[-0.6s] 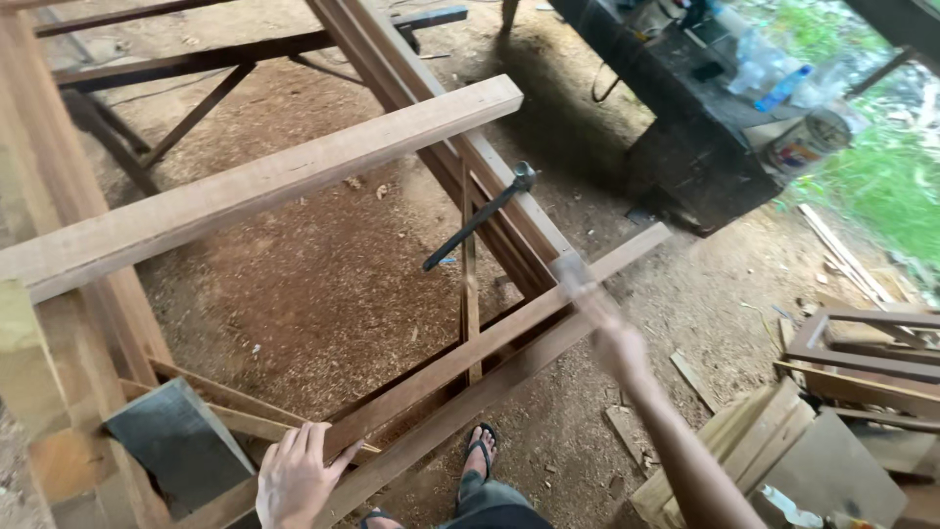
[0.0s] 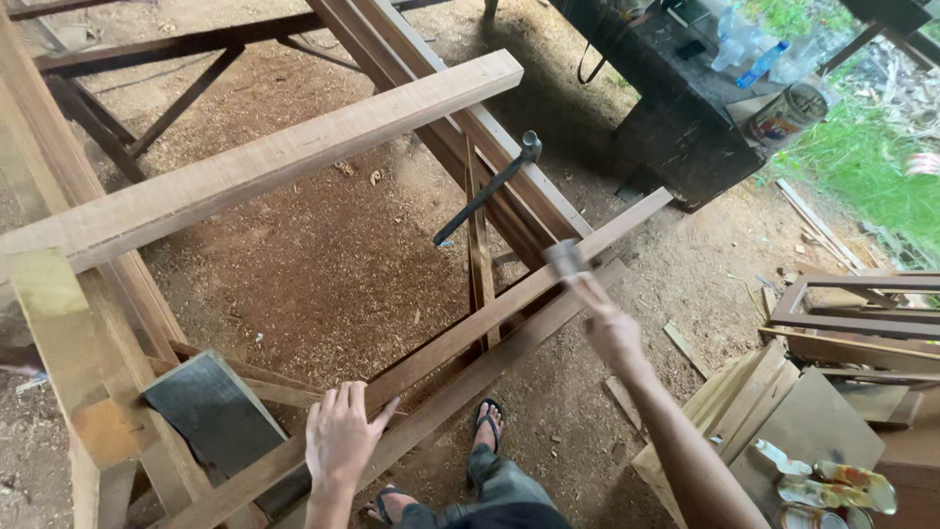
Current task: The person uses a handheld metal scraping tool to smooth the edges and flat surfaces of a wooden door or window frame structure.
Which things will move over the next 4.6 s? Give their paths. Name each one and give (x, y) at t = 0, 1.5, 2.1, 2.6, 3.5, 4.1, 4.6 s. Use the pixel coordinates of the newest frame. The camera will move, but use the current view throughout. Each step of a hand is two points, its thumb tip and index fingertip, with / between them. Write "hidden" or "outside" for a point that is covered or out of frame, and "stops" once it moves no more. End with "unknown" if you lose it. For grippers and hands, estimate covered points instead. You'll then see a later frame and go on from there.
handheld metal scraper: (568, 266) (482, 324) (528, 314) (414, 366) (405, 394) (374, 408) (335, 441)
left hand: (395, 405)/(360, 390) (387, 420)/(356, 397) (384, 419)/(350, 399) (403, 419)/(384, 391) (421, 447)/(394, 407) (422, 436)/(386, 415) (396, 470)/(334, 445)
right hand: (585, 316)/(565, 278) (525, 381)/(488, 333) (537, 363)/(522, 320) (444, 443)/(425, 379) (484, 314)/(497, 323) (476, 309)/(496, 320) (475, 307)/(499, 320)

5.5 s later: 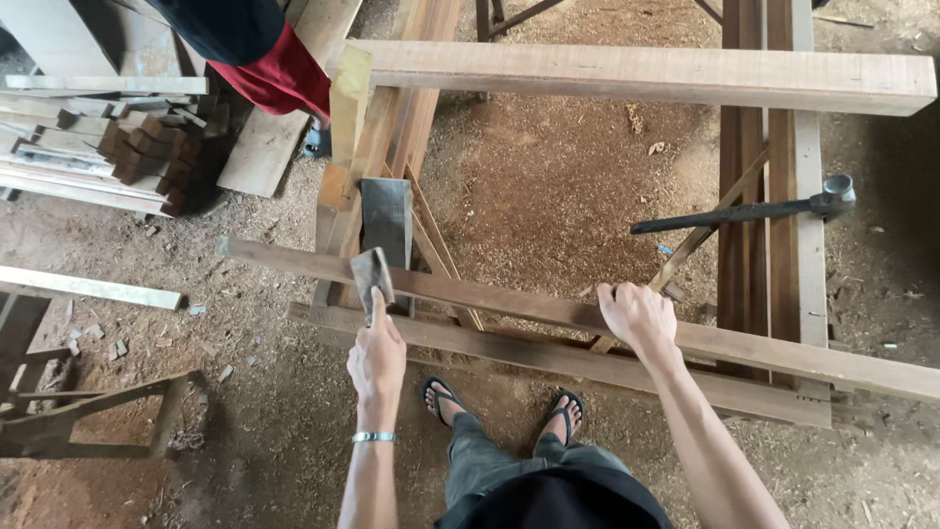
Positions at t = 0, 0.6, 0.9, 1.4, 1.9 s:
handheld metal scraper: (373, 279) (449, 292) (404, 278) (429, 280) (389, 272)
left hand: (414, 324)/(396, 294) (478, 343)/(450, 305) (443, 326)/(453, 357) (458, 325)/(436, 288) (427, 311)/(403, 288)
right hand: (609, 285)/(622, 317) (607, 286)/(617, 315) (610, 284)/(620, 317) (615, 283)/(616, 292) (615, 285)/(612, 292)

